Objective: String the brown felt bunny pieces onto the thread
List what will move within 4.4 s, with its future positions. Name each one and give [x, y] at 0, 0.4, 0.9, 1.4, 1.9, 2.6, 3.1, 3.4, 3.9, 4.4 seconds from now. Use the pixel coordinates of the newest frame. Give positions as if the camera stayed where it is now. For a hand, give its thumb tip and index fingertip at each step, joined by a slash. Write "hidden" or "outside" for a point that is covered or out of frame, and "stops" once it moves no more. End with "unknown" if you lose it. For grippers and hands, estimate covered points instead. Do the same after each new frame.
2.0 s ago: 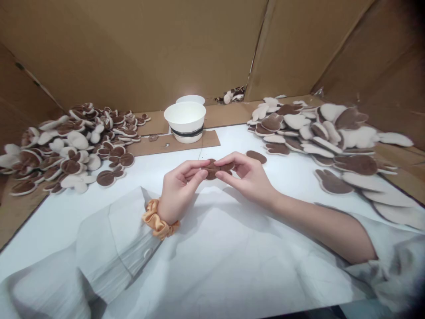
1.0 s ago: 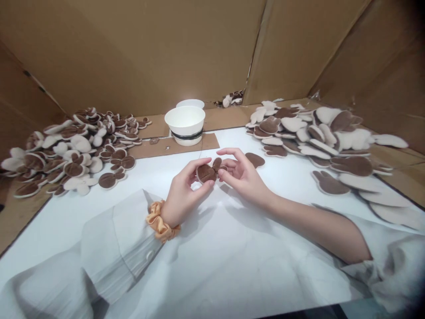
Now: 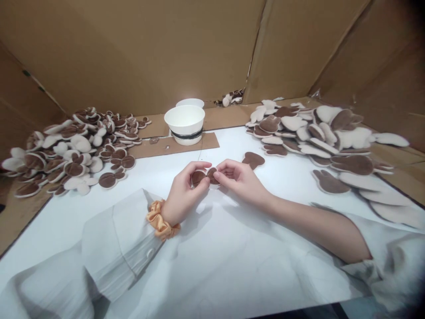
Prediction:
brown felt bunny with stitched outline: [205, 177] [205, 177] [205, 177] [205, 180] [214, 168] [208, 168] stops
left hand: [208, 178]/[211, 166] [209, 178]/[210, 166] [210, 174]/[206, 164] [208, 180]/[210, 166] [210, 176]/[208, 155] [201, 167]/[199, 158] [209, 177]/[204, 156] [210, 175]/[202, 161] [206, 175]/[198, 152] [205, 171]/[200, 153]
right hand: [213, 173]/[216, 176] [215, 172]/[216, 176] [216, 169]/[210, 164] [214, 170]/[217, 174] [222, 159]/[223, 163] [215, 177]/[213, 166] [221, 164]/[218, 159] [218, 170]/[215, 152] [216, 174]/[220, 158] [215, 175]/[212, 165]

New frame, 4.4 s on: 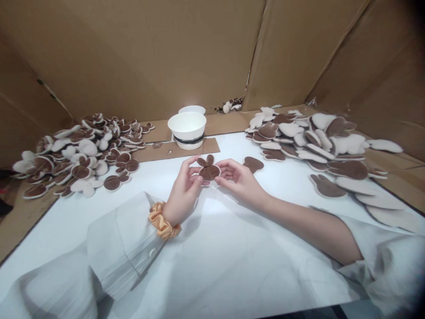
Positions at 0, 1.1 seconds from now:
left hand: [206, 176]/[202, 158] [61, 152]/[65, 148]
right hand: [216, 180]/[214, 170] [249, 180]/[248, 167]

